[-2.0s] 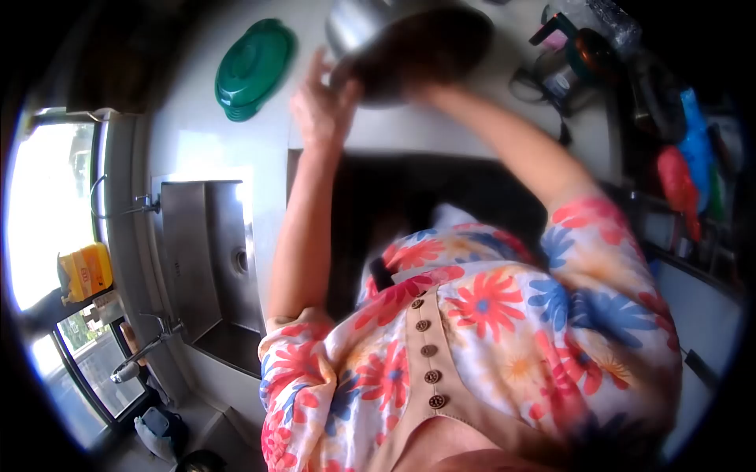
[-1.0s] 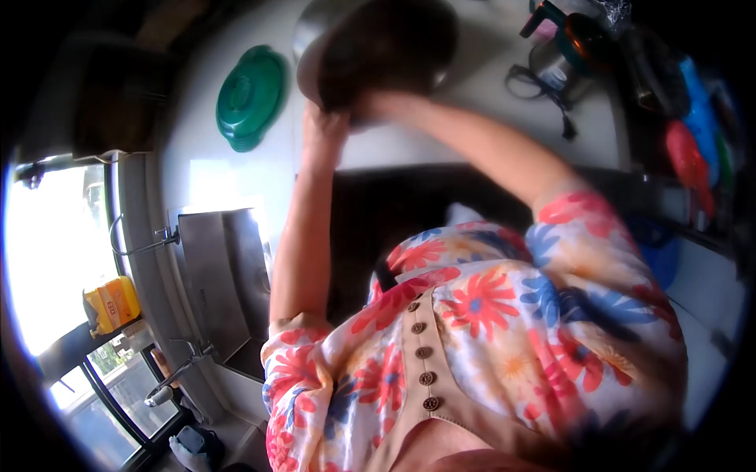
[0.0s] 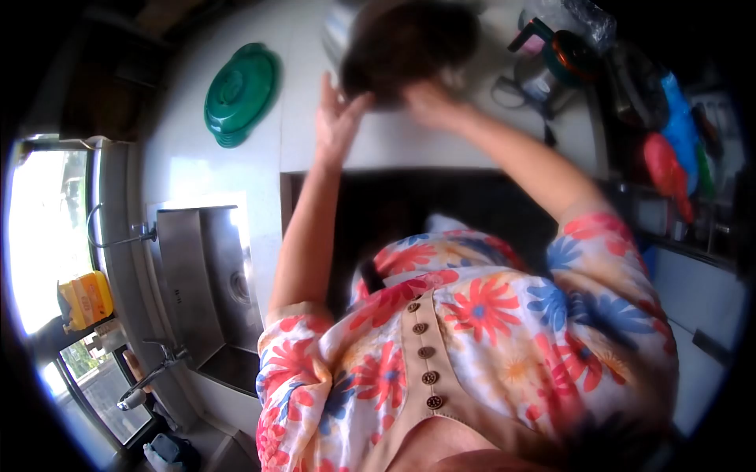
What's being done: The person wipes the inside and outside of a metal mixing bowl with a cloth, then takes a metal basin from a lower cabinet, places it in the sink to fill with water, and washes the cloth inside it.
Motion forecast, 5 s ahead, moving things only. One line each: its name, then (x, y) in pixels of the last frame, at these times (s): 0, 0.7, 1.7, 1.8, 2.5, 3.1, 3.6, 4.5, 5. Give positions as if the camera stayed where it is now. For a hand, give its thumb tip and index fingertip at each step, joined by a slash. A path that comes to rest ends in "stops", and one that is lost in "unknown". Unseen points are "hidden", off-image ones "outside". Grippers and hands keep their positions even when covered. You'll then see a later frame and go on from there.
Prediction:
stainless steel mixing bowl: (399, 47) (406, 50) (400, 58) (405, 58) (408, 63) (398, 63) (390, 67) (351, 66) (333, 74)
off-white wiping cloth: hidden (454, 75) hidden hidden hidden hidden hidden (402, 40) (375, 90)
left hand: (366, 92)/(348, 70) (355, 76)/(359, 76) (341, 99)/(321, 61) (350, 102)/(325, 59) (356, 100)/(324, 59) (349, 106)/(316, 64) (330, 95)/(308, 58) (303, 114)/(307, 102) (286, 105)/(291, 110)
right hand: (412, 101)/(390, 88) (440, 127)/(427, 101) (418, 120)/(392, 103) (436, 107)/(405, 86) (416, 116)/(404, 110) (375, 111)/(368, 102) (397, 62)/(384, 60) (381, 64)/(380, 67) (376, 89)/(370, 87)

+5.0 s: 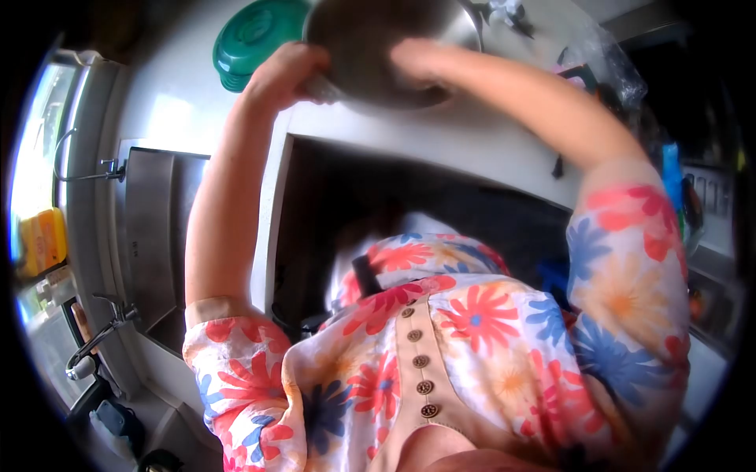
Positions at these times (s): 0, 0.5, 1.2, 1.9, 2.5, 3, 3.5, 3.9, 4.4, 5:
stainless steel mixing bowl: (392, 45) (395, 44) (389, 50) (398, 54) (398, 58) (410, 58) (416, 62) (424, 59) (417, 35) (437, 41)
off-white wiping cloth: (413, 76) (430, 92) (416, 60) (429, 85) (433, 78) (434, 81) (418, 126) (432, 79) hidden hidden
left hand: (329, 60)/(330, 68) (324, 52)/(324, 33) (321, 46)/(318, 35) (335, 45)/(340, 13) (336, 44)/(342, 12) (343, 44)/(349, 12) (344, 48)/(348, 15) (350, 43)/(355, 14) (360, 8)/outside (407, 44)/(454, 11)
right hand: (416, 75)/(408, 70) (434, 85)/(423, 83) (393, 45)/(391, 45) (426, 65)/(425, 63) (404, 64)/(388, 59) (412, 61)/(398, 60) (391, 121)/(389, 113) (405, 58)/(407, 55) (377, 94)/(362, 86) (378, 80)/(377, 60)

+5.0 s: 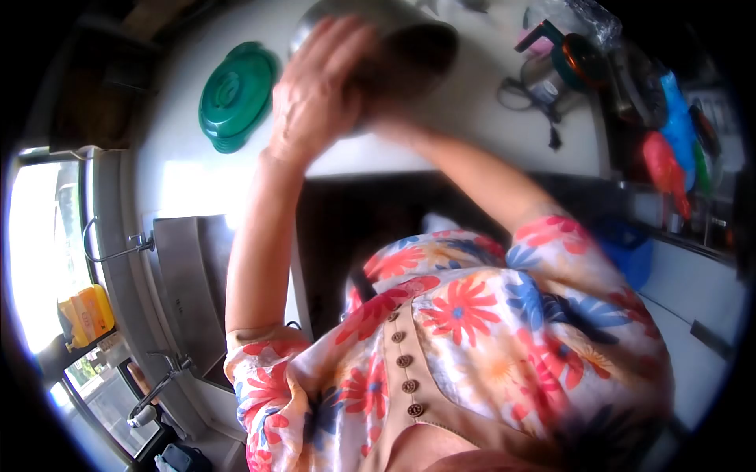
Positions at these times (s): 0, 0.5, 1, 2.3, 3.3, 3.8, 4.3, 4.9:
stainless steel mixing bowl: (380, 57) (372, 58) (402, 57) (356, 58) (327, 63) (331, 64) stops
off-white wiping cloth: hidden hidden hidden (414, 44) (419, 31) (350, 32) (393, 35) (388, 31)
left hand: (344, 77)/(369, 30) (354, 114)/(327, 91) (349, 95)/(334, 69) (321, 95)/(329, 87) (395, 113)/(379, 97) (378, 114)/(369, 119) stops
right hand: (347, 108)/(340, 89) (354, 103)/(345, 95) (401, 66)/(390, 53) (440, 66)/(421, 56) (429, 52)/(426, 40) (361, 40)/(357, 41) (388, 64)/(385, 68) (381, 58)/(380, 60)

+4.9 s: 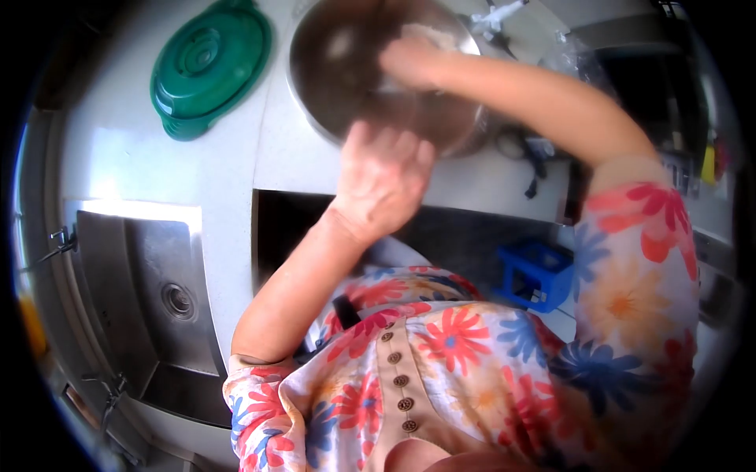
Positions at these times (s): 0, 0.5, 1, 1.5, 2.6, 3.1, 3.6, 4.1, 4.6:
stainless steel mixing bowl: (386, 73) (389, 66) (398, 64) (405, 60) (391, 31) (410, 50) (430, 65) (356, 80) (394, 112)
off-white wiping cloth: (423, 45) hidden hidden hidden outside outside outside (419, 44) (431, 24)
left hand: (418, 156)/(411, 164) (421, 154)/(415, 161) (421, 150)/(411, 154) (430, 146)/(420, 150) (366, 26)/(347, 52) (371, 36)/(352, 64) (396, 46)/(347, 92) (278, 141)/(270, 114) (328, 84)/(309, 108)
right hand: (404, 71)/(398, 72) (371, 130)/(372, 125) (361, 42)/(357, 42) (386, 123)/(386, 116) outside outside (428, 24)/(422, 22) (408, 14)/(392, 26) (384, 94)/(400, 34)

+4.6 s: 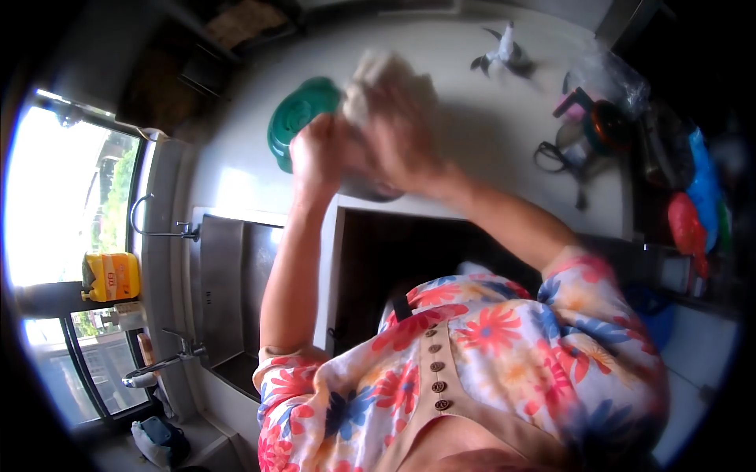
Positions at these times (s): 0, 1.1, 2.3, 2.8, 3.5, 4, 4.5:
stainless steel mixing bowl: (384, 132) (378, 148) (379, 129) (378, 131) (378, 143) (341, 149) (367, 150)
off-white wiping cloth: (376, 80) (428, 109) (374, 72) (375, 50) (375, 72) (375, 93) (344, 73)
left hand: (340, 123)/(338, 137) (336, 188)/(333, 198) (343, 117)/(335, 140) (343, 134)/(339, 157) (328, 186)/(334, 196) (302, 118)/(310, 135) (320, 121)/(322, 140)
right hand: (363, 121)/(364, 91) (402, 99)/(397, 114) (357, 109)/(365, 74) (367, 56)/(372, 65) (411, 108)/(403, 118) (371, 111)/(370, 112) (337, 108)/(346, 110)

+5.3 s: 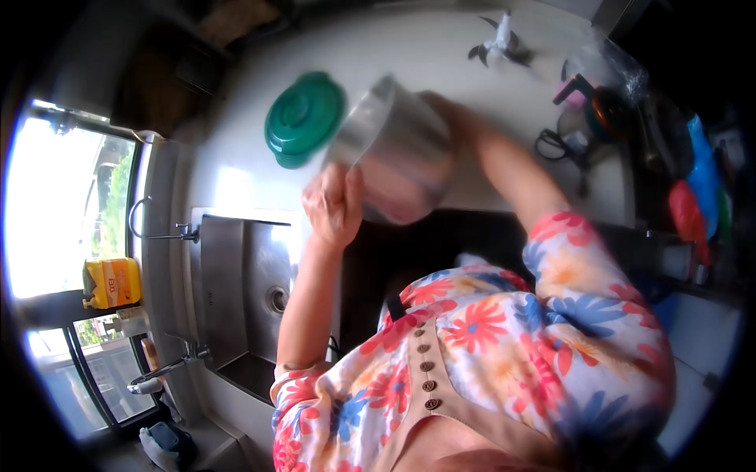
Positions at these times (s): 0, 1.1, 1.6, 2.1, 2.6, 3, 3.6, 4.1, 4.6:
stainless steel mixing bowl: (390, 151) (368, 136) (368, 149) (368, 153) (375, 141) (377, 146) (385, 136) (385, 134) (364, 115)
off-white wiping cloth: hidden (366, 65) (346, 94) (399, 77) (457, 64) (377, 120) (350, 65) (401, 79) (438, 92)
left hand: (351, 168)/(346, 179) (316, 139)/(322, 151) (309, 145)/(313, 156) (302, 171)/(313, 181) (315, 160)/(326, 163) (321, 156)/(329, 155) (327, 139)/(332, 144) (322, 155)/(337, 163) (287, 129)/(305, 122)
right hand: (407, 97)/(399, 113) (366, 78)/(372, 89) (336, 139)/(336, 109) (383, 98)/(375, 110) (456, 24)/(415, 26) (396, 42)/(399, 23) (347, 104)/(365, 85) (411, 73)/(403, 86) (425, 107)/(427, 100)

